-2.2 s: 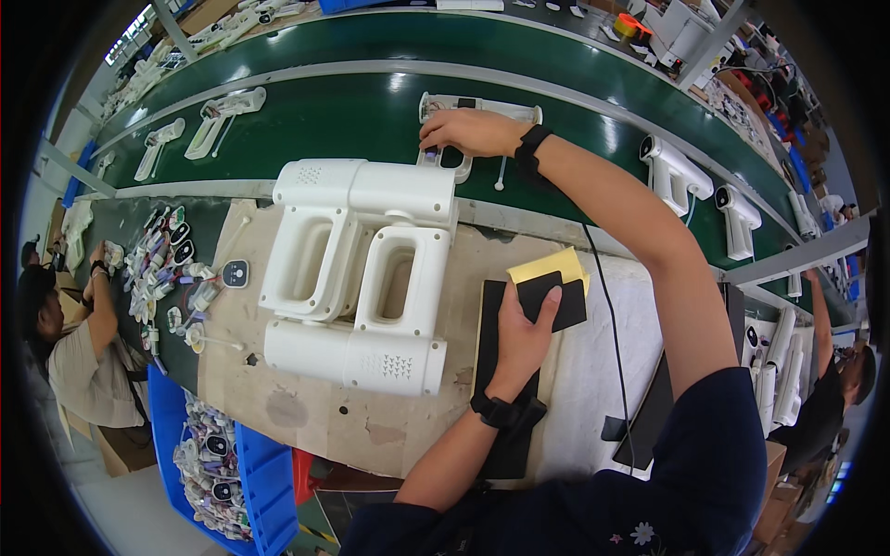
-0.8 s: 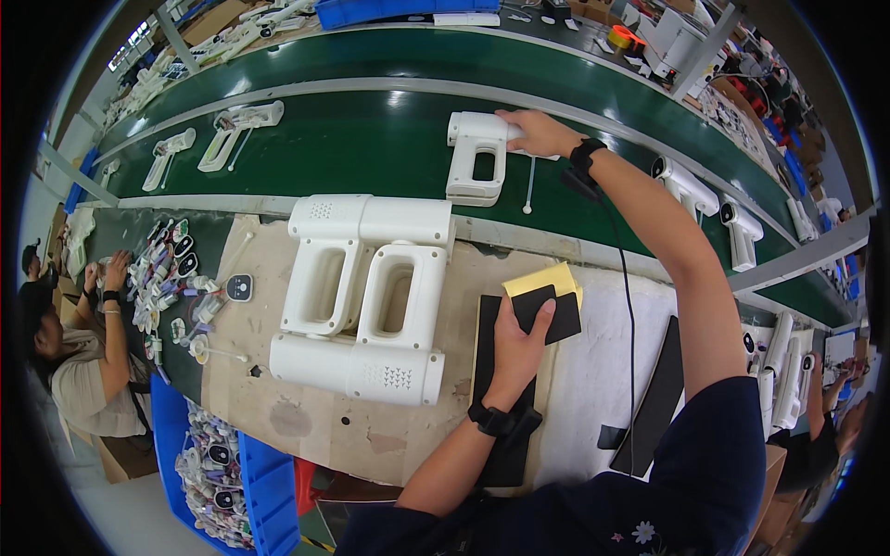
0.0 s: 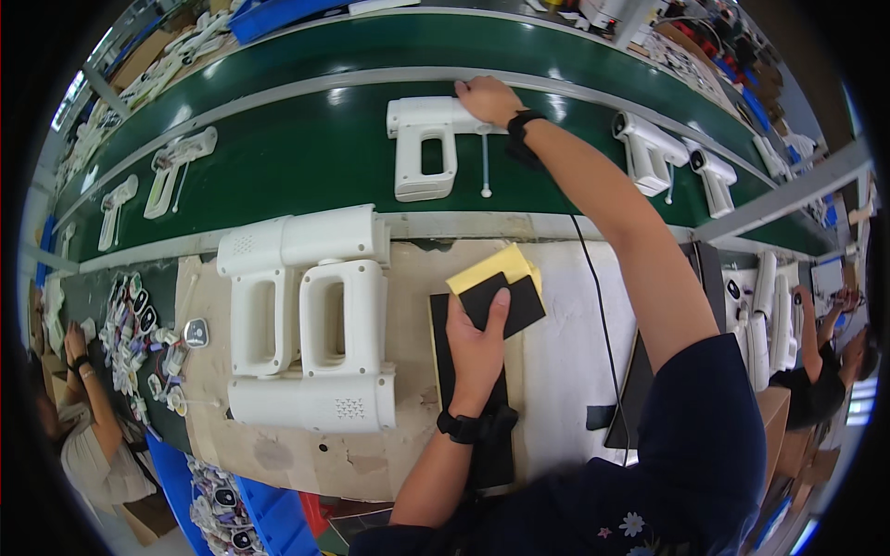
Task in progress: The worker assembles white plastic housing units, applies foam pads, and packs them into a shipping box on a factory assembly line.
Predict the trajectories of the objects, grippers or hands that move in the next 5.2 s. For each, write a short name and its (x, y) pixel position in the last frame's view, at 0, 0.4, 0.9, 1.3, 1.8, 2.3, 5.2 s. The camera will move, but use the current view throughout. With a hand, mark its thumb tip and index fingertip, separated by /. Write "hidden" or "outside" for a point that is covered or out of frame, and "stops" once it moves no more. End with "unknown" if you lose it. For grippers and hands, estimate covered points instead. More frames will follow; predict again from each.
black foam pad sheet with yellow backing: (498, 292) (503, 292) (512, 297) (515, 300) (561, 289) (557, 379) hidden
white plastic housing half: (428, 128) (445, 114) stops
stack of white housing halves: hidden hidden hidden hidden (685, 529) (685, 529) (791, 427)
left hand: (507, 291)/(488, 276) (503, 287)/(484, 269) (505, 289)/(486, 269) (509, 289)/(480, 265) (555, 284)/(527, 236) (554, 368)/(547, 324) (505, 305)/(562, 285)
right hand: (458, 89)/(472, 101) (493, 173)/(487, 147) (678, 294)/(667, 270) unknown

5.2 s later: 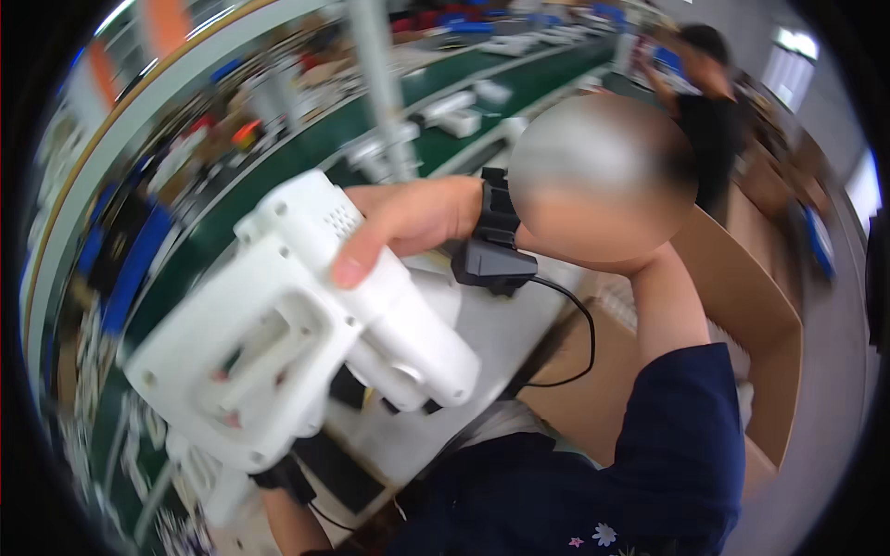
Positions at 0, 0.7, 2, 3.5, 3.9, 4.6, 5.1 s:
stack of white housing halves: (299, 320) (323, 458) (174, 439) (176, 454) stops
white plastic housing half: hidden hidden outside (164, 425) hidden hidden hidden
stack of white housing halves: (627, 336) (627, 336) (627, 336) (627, 336) (627, 336) (627, 336) (661, 379)
left hand: (210, 388)/(244, 357) (310, 497)/(340, 465) unknown
right hand: (347, 281)/(282, 260) (286, 455)/(272, 452) (191, 401)/(151, 383) (179, 413)/(144, 393) (269, 202)/(256, 181) (664, 361)/(691, 356) (636, 371)/(659, 343)

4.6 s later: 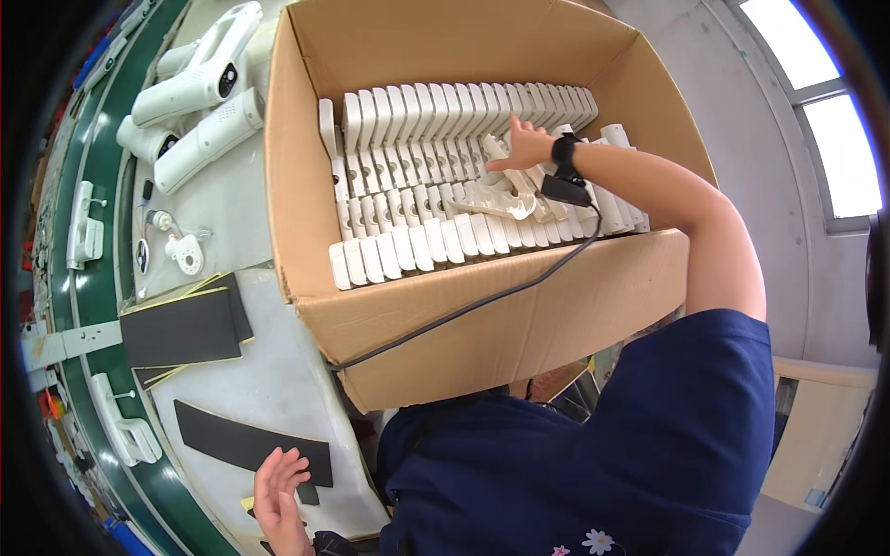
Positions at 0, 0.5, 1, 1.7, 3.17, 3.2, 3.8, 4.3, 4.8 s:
stack of white housing halves: (508, 190) (507, 197) (516, 157) (535, 153) outside outside outside outside outside
left hand: (287, 487)/(281, 450) (285, 464)/(286, 433) (284, 456)/(288, 430) (302, 469)/(304, 444) outside outside outside outside outside
right hand: (492, 168)/(520, 136) (468, 204)/(470, 151) (524, 188)/(500, 135) (534, 181)/(552, 114) unknown

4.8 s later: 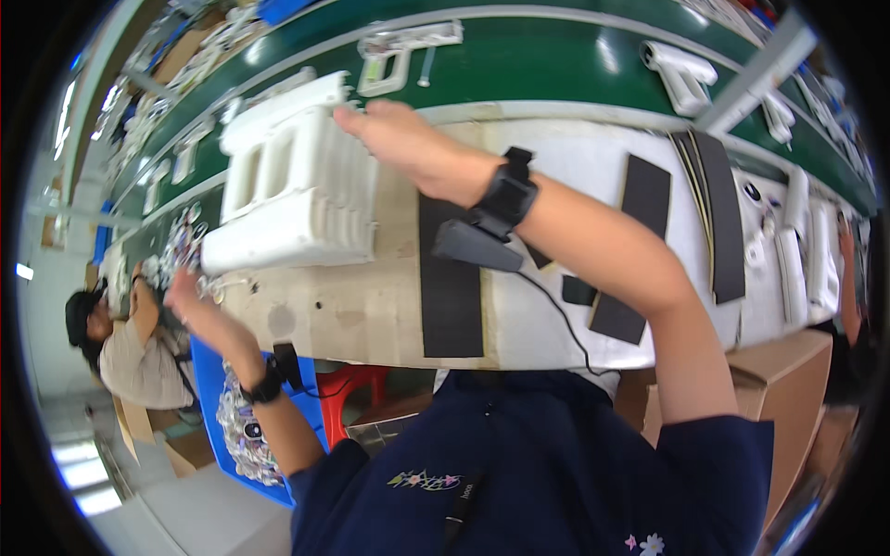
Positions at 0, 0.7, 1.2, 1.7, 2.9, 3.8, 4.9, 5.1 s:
black foam pad sheet with yellow backing: (549, 224) (551, 234) (535, 174) (500, 85) (471, 91) (503, 107) (508, 110) (524, 124)
white plastic housing half: (271, 120) (271, 120) (271, 120) (271, 120) (271, 120) (271, 120) (464, 13) (496, 36)
small black foam pad: hidden hidden hidden (526, 71) (472, 82) (465, 68) stops
left hand: (175, 290)/(183, 265) (543, 264)/(535, 181) (550, 197)/(529, 151) (509, 83)/(493, 69) (474, 80)/(463, 86) (502, 89)/(497, 96) (510, 92)/(502, 99) (528, 110)/(515, 113)
right hand: (341, 110)/(361, 114) (555, 243)/(566, 215) (568, 166)/(558, 162) (518, 58)/(512, 61) (457, 74)/(445, 76) (435, 42)/(402, 45) (489, 1)/outside (520, 23)/(492, 6)

